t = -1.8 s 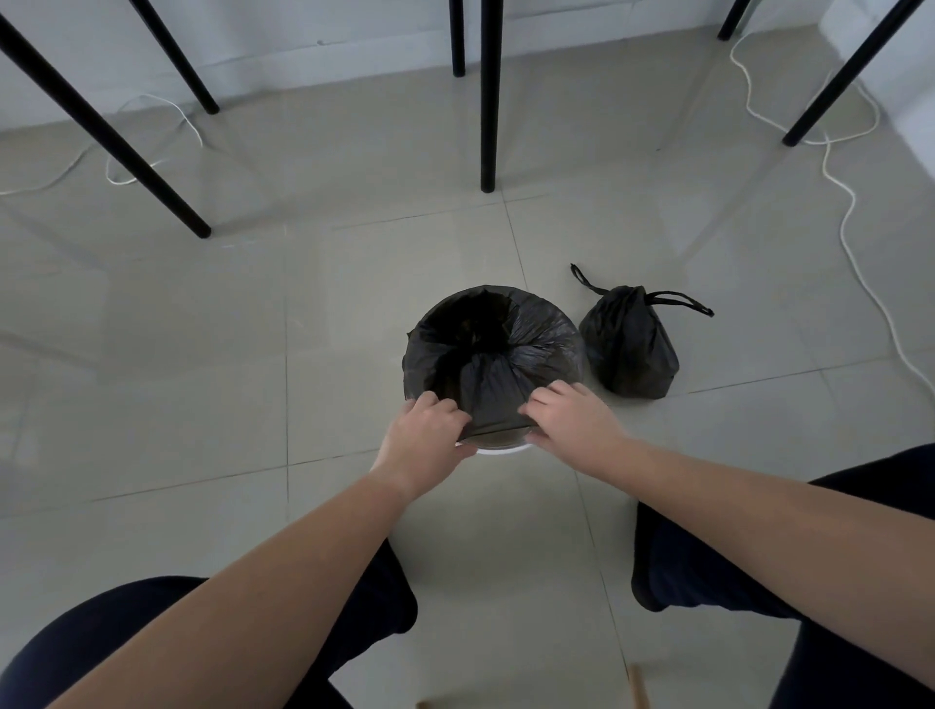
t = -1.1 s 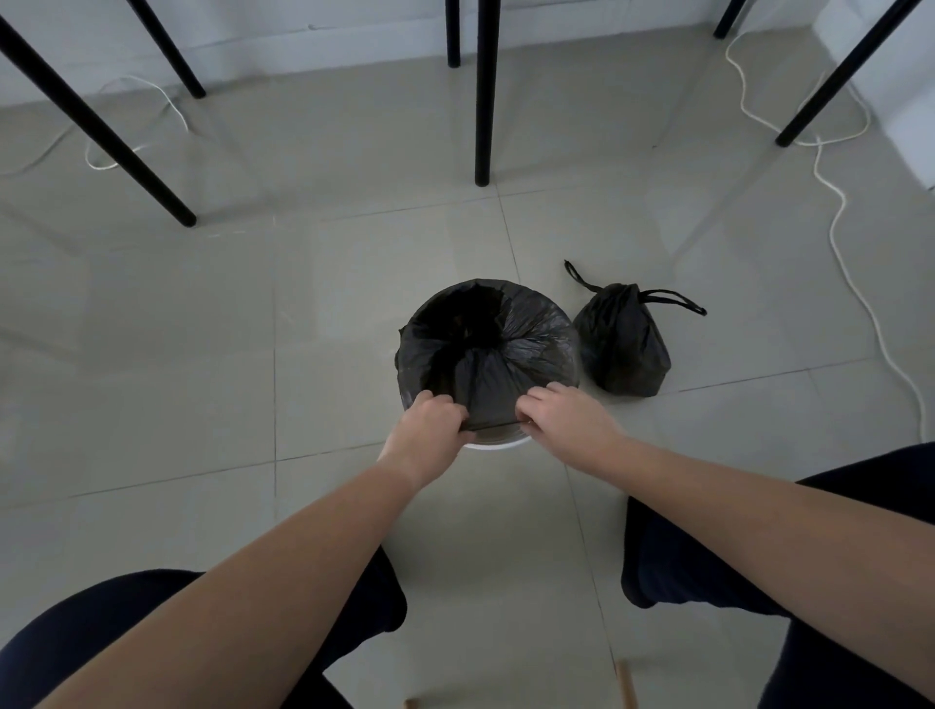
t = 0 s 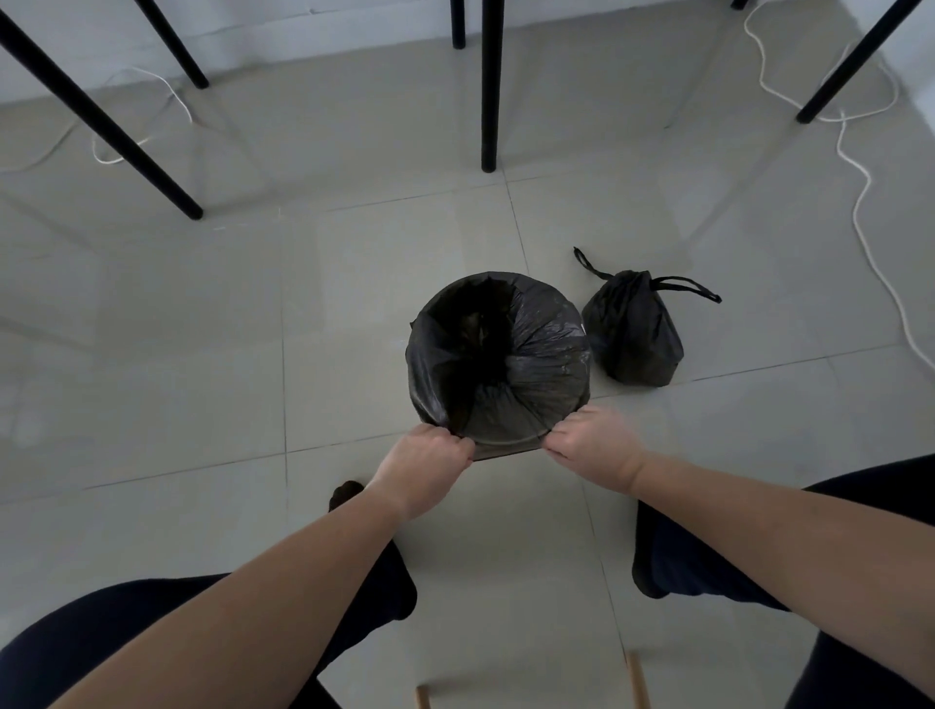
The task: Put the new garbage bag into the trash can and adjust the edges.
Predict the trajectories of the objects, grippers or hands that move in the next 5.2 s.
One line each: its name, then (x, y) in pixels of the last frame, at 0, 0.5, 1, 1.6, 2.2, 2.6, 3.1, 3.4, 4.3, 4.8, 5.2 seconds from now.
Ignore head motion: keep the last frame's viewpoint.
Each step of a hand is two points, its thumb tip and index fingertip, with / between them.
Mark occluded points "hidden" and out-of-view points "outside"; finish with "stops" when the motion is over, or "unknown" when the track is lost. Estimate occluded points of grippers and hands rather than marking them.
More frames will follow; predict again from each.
black garbage bag liner: (498, 363) (495, 359) (496, 359) (503, 362) (498, 369) (492, 383) (492, 389) (494, 409) (480, 398) (479, 413) (481, 420)
small round trash can: (498, 367) (498, 367) (498, 367) (503, 363) (498, 370) (492, 385) (492, 391) (494, 410) (480, 399) (479, 416) (481, 423)
left hand: (453, 468)/(448, 472) (430, 423)/(444, 429) (406, 374)/(408, 377) (393, 358)/(397, 365) (392, 313)/(418, 343) (396, 312)/(412, 342) (400, 343)/(397, 370) (379, 331)/(389, 353) (377, 332)/(396, 357) (367, 335)/(376, 364) (364, 347)/(392, 377)
right hand: (555, 444)/(565, 452) (586, 365)/(608, 389) (584, 339)/(586, 338) (608, 320)/(607, 324) (594, 304)/(574, 329) (590, 305)/(567, 340) (579, 315)/(563, 341) (586, 324)/(571, 365) (570, 346)/(555, 381) (584, 324)/(567, 366) (569, 349)/(543, 385)

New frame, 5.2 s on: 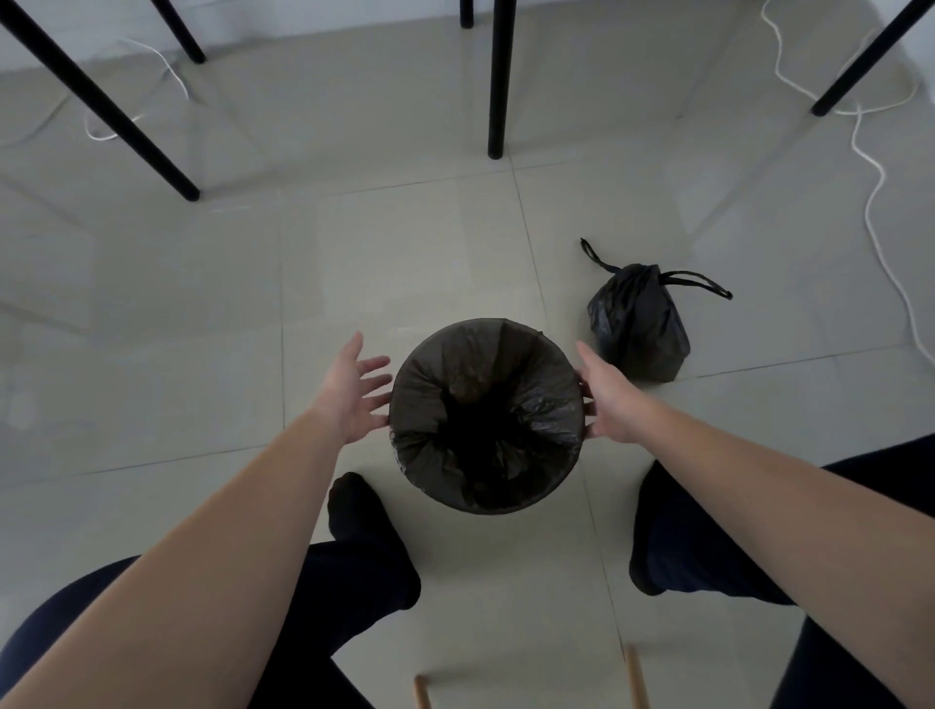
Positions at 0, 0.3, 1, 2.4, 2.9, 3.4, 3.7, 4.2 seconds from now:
black garbage bag liner: (486, 415) (491, 412) (491, 382) (495, 383) (497, 382) (498, 384) (501, 383) (506, 384)
small round trash can: (486, 418) (491, 415) (493, 383) (493, 383) (493, 383) (493, 383) (493, 383) (504, 383)
left hand: (368, 338)/(396, 370) (400, 349)/(420, 389) (468, 395)/(477, 377) (491, 419)/(477, 388) (460, 422)/(457, 392) (457, 392)/(461, 397) (416, 315)/(414, 302) (399, 321)/(406, 334)
right hand: (579, 344)/(550, 380) (575, 342)/(549, 375) (516, 417)/(510, 385) (504, 411)/(504, 405) (544, 411)/(551, 397) (526, 392)/(532, 397) (559, 301)/(561, 299) (593, 310)/(591, 323)

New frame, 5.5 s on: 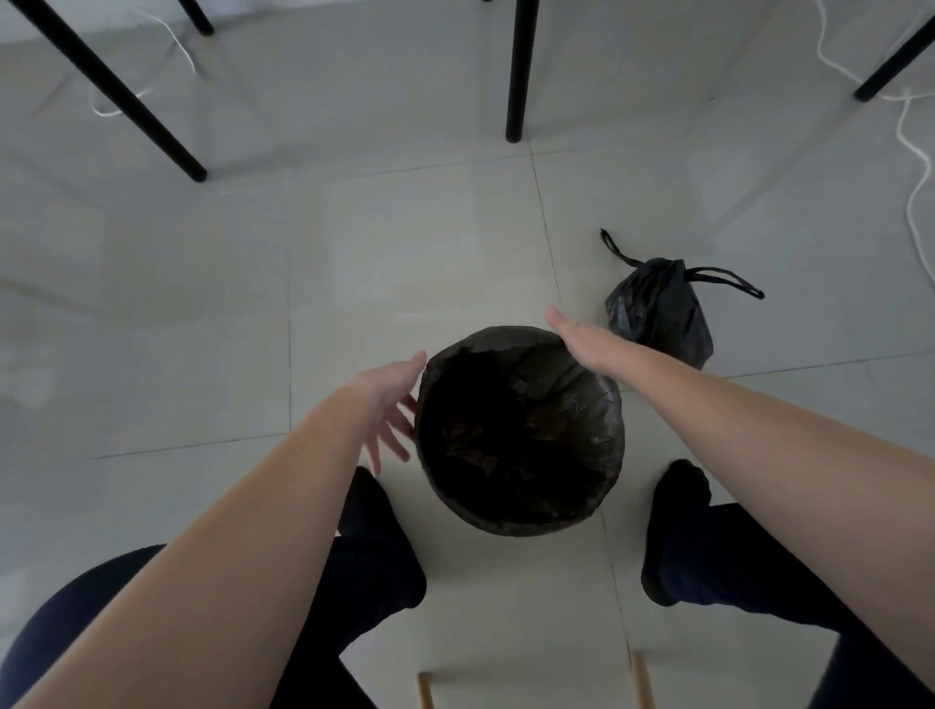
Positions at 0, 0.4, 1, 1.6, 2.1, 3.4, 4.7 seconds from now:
black garbage bag liner: (520, 430) (527, 443) (511, 406) (509, 390) (504, 384) (513, 382) (514, 407)
small round trash can: (520, 433) (527, 445) (511, 408) (509, 391) (509, 385) (509, 385) (514, 410)
left hand: (428, 352)/(419, 414) (403, 323)/(400, 349) (387, 340)/(410, 374) (386, 343)/(426, 378) (476, 375)/(472, 364) (469, 414)/(459, 374) (459, 445)/(453, 407)
right hand: (546, 308)/(558, 334) (618, 319)/(602, 356) (627, 325)/(588, 362) (625, 326)/(569, 361) (533, 366)/(520, 352) (551, 412)/(560, 405) (567, 426)/(557, 398)

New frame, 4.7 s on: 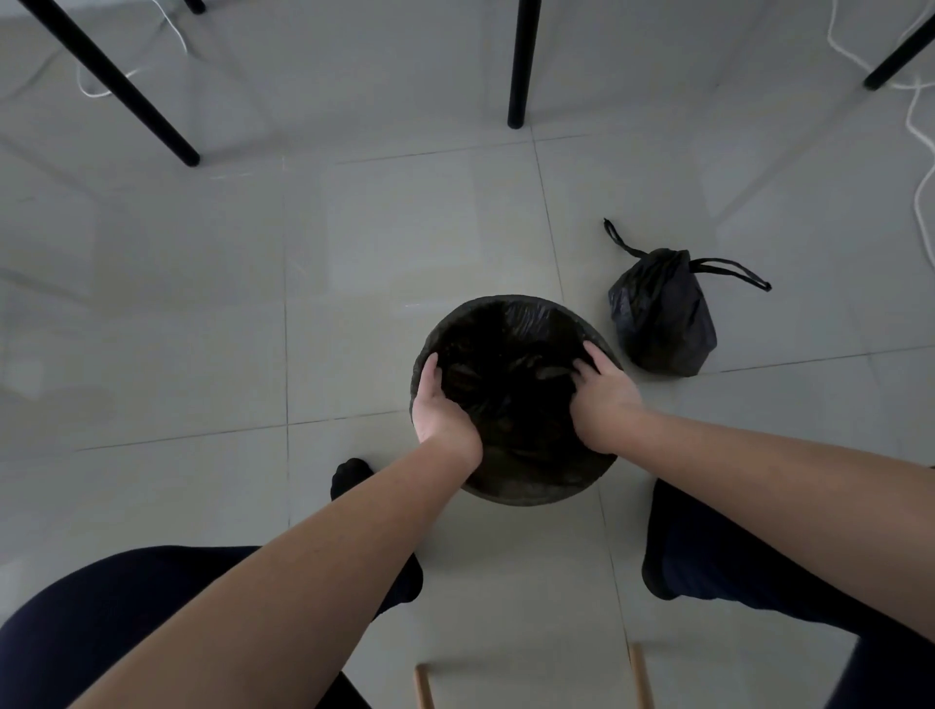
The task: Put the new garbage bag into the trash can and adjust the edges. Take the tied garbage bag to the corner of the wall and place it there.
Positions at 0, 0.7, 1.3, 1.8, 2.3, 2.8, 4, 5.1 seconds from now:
black garbage bag liner: (516, 399) (513, 382) (513, 372) (514, 364) (509, 328) (503, 343) (502, 365) (502, 365)
small round trash can: (516, 402) (513, 386) (514, 375) (516, 369) (510, 332) (504, 346) (502, 368) (502, 368)
tied black garbage bag: (662, 314) (662, 314) (662, 314) (662, 314) (662, 314) (662, 314) (662, 314) (654, 334)
left hand: (460, 438)/(454, 399) (463, 397)/(452, 382) (429, 355)/(439, 326) (432, 384)/(434, 388) (423, 382)/(422, 355) (425, 364)/(426, 349) (604, 283)/(608, 265) (655, 277)/(657, 274)
right hand: (570, 419)/(560, 391) (557, 421)/(549, 391) (581, 359)/(575, 335) (607, 363)/(612, 371) (614, 342)/(607, 337) (592, 305)/(585, 310) (739, 310)/(738, 298) (674, 283)/(684, 267)

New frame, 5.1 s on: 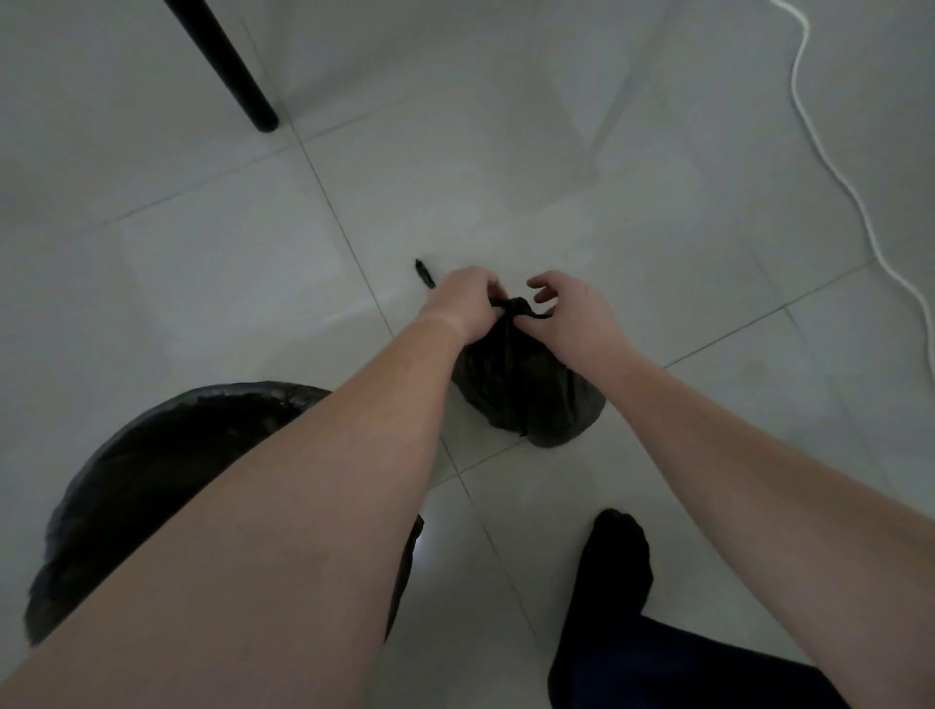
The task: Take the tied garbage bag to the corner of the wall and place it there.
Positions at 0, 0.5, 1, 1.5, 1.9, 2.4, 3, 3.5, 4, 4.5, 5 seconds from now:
tied black garbage bag: (526, 377) (544, 406) (618, 579) hidden hidden hidden hidden hidden hidden hidden hidden
left hand: (498, 310)/(503, 302) (533, 347)/(540, 342) (624, 507)/(653, 496) unknown
right hand: (520, 320)/(530, 288) (565, 371)/(560, 350) (729, 541)/(695, 475) unknown

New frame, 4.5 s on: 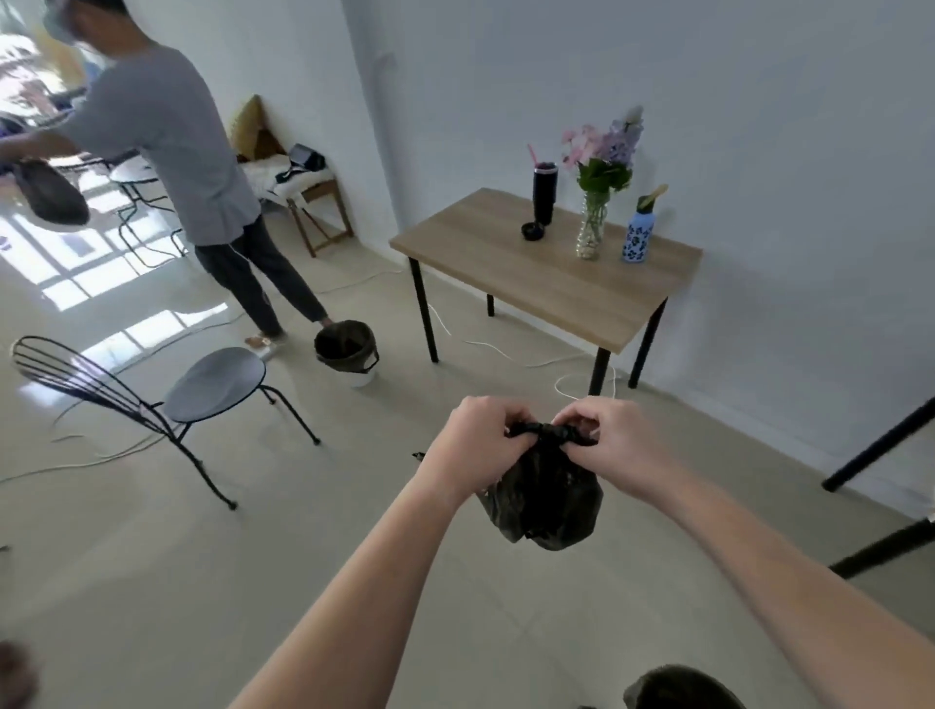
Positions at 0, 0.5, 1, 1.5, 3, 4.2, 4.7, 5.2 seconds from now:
tied black garbage bag: (542, 491) (387, 477) (56, 611) outside hidden hidden hidden hidden
left hand: (529, 436)/(538, 436) (348, 436)/(355, 430) outside outside unknown
right hand: (566, 451)/(555, 437) (386, 427)/(372, 420) (28, 543)/outside outside unknown

